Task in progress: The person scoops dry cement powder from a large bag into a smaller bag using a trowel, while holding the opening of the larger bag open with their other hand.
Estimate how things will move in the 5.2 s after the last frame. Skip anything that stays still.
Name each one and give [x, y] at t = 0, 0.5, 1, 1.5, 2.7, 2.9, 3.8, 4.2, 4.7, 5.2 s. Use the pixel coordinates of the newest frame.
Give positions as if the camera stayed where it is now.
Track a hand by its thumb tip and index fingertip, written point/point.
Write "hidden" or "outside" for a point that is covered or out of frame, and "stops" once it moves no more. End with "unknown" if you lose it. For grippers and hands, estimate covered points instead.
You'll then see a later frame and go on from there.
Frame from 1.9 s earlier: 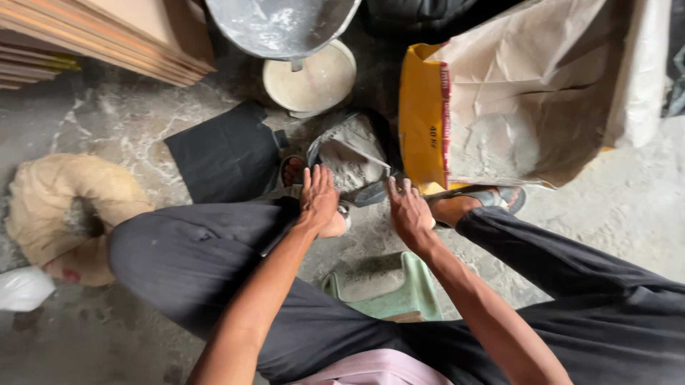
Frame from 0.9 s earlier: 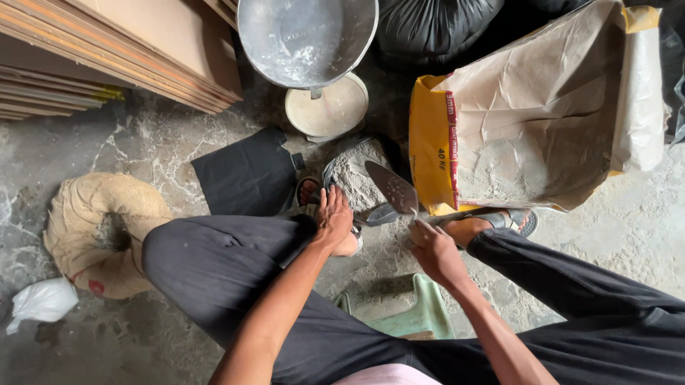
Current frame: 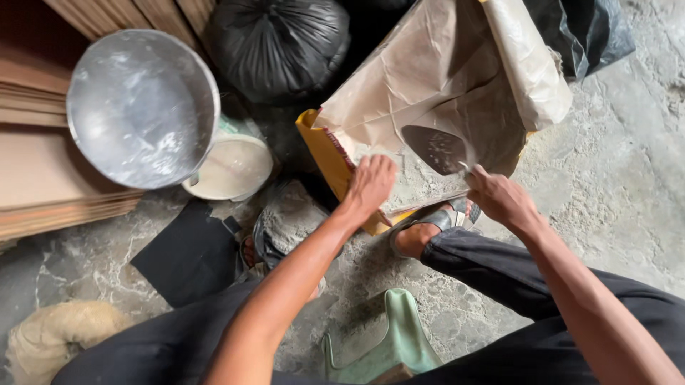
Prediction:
metal trowel with wooden handle: [444, 153] [392, 141] [379, 143] [439, 152] [536, 120] [547, 119] [540, 144] [527, 159] [520, 171] [495, 185]
large yellow paper cement bag: [428, 107] [439, 103] [438, 104] [439, 103] [440, 103] [436, 108] [436, 102] [448, 84] [459, 78] [452, 86]
left hand: [387, 173]/[388, 169] [349, 189]/[340, 177] [356, 191]/[344, 177] [394, 145]/[391, 133] [459, 96]/[466, 89] [447, 105]/[453, 94] [569, 70]/[550, 94] [583, 85]/[553, 115] [581, 90]/[537, 128] [577, 115]/[545, 142]
right hand: [468, 195]/[474, 182] [429, 168]/[421, 154] [414, 172]/[404, 154] [476, 180]/[472, 165] [543, 150]/[547, 152] [544, 158]/[553, 154] [502, 176]/[514, 175] [479, 187]/[506, 176] [468, 199]/[496, 190] [458, 204]/[487, 194]

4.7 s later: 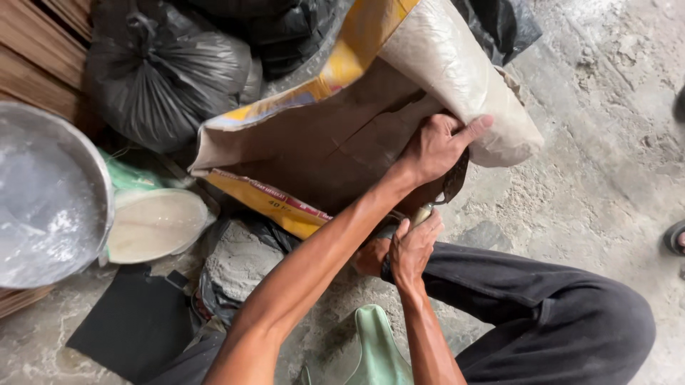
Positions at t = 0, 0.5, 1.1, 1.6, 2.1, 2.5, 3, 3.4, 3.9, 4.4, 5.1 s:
metal trowel with wooden handle: [452, 186] [431, 204] [425, 210] [421, 215] [424, 185] [433, 148] [426, 123] [431, 142] [399, 164] [419, 147] [408, 167]
large yellow paper cement bag: [359, 123] [357, 130] [369, 133] [363, 131] [355, 127] [357, 129] [350, 129] [344, 126] [350, 123] [355, 126] [356, 131]
left hand: [484, 118]/[452, 156] [484, 146]/[462, 169] [493, 156]/[467, 182] [477, 144]/[451, 172] [480, 125]/[470, 141] [385, 186]/[385, 177] [389, 227]/[388, 219] [341, 202]/[346, 189] [326, 194]/[324, 170] [340, 220]/[348, 203] [359, 242]/[355, 217]
right hand: [407, 221]/[432, 208] [398, 229]/[424, 214] [391, 230]/[418, 211] [383, 237]/[407, 216] [410, 204]/[428, 188] [429, 192]/[439, 182] [426, 164]/[434, 157] [412, 182]/[427, 174] [411, 207]/[417, 196] [457, 157]/[449, 148] [445, 166]/[432, 161]

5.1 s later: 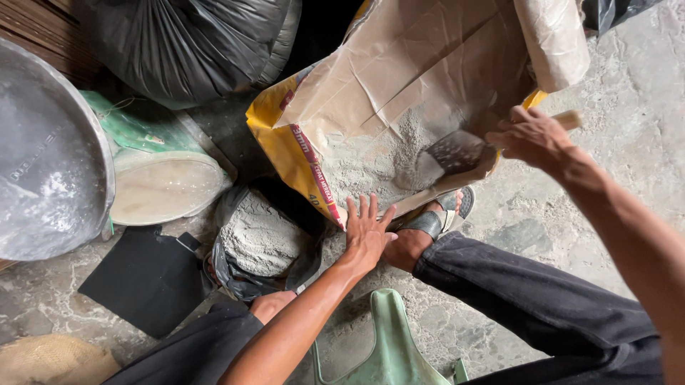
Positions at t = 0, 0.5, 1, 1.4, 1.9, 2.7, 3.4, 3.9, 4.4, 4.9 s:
metal trowel with wooden handle: [462, 151] [410, 173] [403, 168] [441, 155] [421, 211] [265, 263] [451, 206] [462, 115] [460, 152] [408, 176]
left hand: [397, 234]/[395, 204] [389, 234]/[382, 207] [386, 240]/[372, 210] [405, 268]/[404, 239] [302, 304]/[290, 272] [230, 293]/[209, 272] [340, 229]/[344, 203] [358, 211]/[341, 174] [368, 219]/[362, 196] [363, 219]/[337, 198]
right hand: [510, 155]/[496, 147] [440, 181]/[440, 176] [441, 183]/[433, 168] [483, 173]/[473, 150] [483, 231]/[464, 195] [313, 298]/[302, 276] [487, 253]/[500, 250] [497, 147]/[502, 130] [504, 164]/[503, 158] [442, 184]/[443, 178]

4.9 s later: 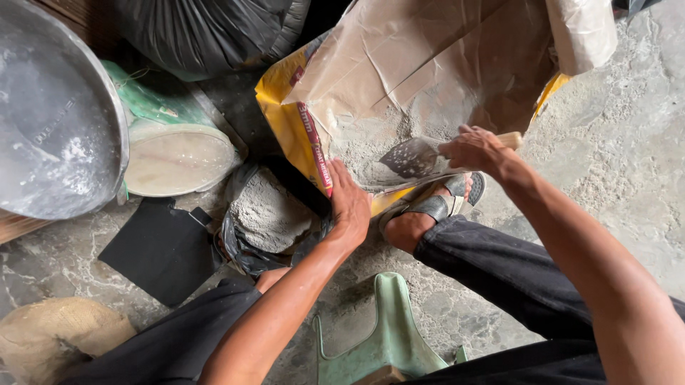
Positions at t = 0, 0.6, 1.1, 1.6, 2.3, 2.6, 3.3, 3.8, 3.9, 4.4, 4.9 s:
metal trowel with wooden handle: [417, 157] [399, 163] [438, 141] [434, 203] [280, 234] [272, 242] [443, 165] [384, 110] [385, 126] [395, 152] [395, 167]
left hand: [368, 196]/[344, 174] [366, 194]/[334, 166] [380, 219]/[356, 190] [327, 268]/[310, 239] [236, 259]/[212, 243] [238, 261]/[214, 244] [349, 174]/[355, 158] [336, 190]/[318, 160] [336, 191]/[318, 161] [340, 198]/[329, 168] [338, 203]/[332, 176]
right hand: [452, 166]/[453, 160] [427, 177]/[437, 176] [478, 168]/[470, 147] [485, 231]/[473, 205] [307, 277]/[298, 252] [307, 296]/[301, 268] [492, 221]/[486, 206] [425, 142]/[427, 130] [424, 148]/[424, 136] [428, 175]/[437, 169] [417, 182]/[423, 179]

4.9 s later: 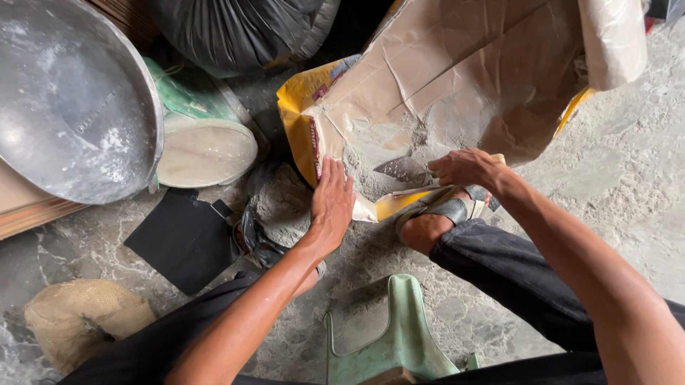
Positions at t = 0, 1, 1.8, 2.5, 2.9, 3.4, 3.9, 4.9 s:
metal trowel with wooden handle: [413, 170] [460, 175] [299, 226] [296, 251] [301, 237] [327, 254] [447, 147] [378, 140]
large yellow paper cement bag: [455, 96] [445, 85] [445, 85] [445, 85] [445, 85] [445, 85] [450, 77] [454, 94]
small black plastic bag of cement: [280, 210] [280, 210] [280, 220] [287, 209] [285, 212] [278, 229] [279, 211] [279, 211]
left hand: [355, 203]/[350, 176] [364, 244]/[369, 218] [227, 261]/[220, 245] [227, 244]/[216, 231] [216, 235]/[215, 237] [226, 231]/[216, 222] [356, 179]/[349, 162] [361, 196]/[347, 173]
right hand: [435, 186]/[442, 183] [515, 209]/[509, 195] [330, 270]/[320, 241] [349, 303]/[330, 271] [356, 296]/[341, 264] [373, 326]/[359, 285] [493, 195]/[490, 175] [421, 160]/[418, 149]

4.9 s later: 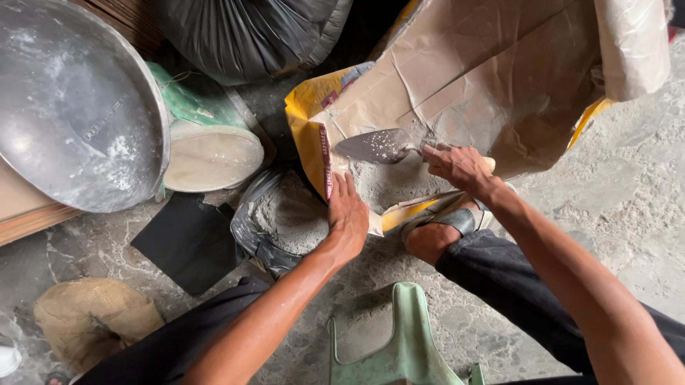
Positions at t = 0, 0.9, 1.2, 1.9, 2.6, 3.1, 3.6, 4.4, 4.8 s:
metal trowel with wooden handle: [385, 147] [416, 180] [413, 179] [489, 174] [354, 230] [282, 243] [287, 254] [296, 253] [302, 266]
left hand: [367, 206]/[353, 181] [370, 211]/[357, 190] [369, 212]/[356, 189] [357, 272]/[351, 245] [276, 269]/[258, 255] [271, 267]/[251, 252] [260, 281]/[245, 265] [264, 277]/[253, 255] [301, 292]/[296, 279]
right hand: [429, 168]/[427, 156] [455, 193]/[443, 178] [450, 190]/[451, 181] [543, 212]/[546, 205] [403, 265]/[405, 252] [316, 292]/[306, 263] [331, 315]/[317, 281] [328, 303]/[319, 276] [337, 318]/[328, 290]

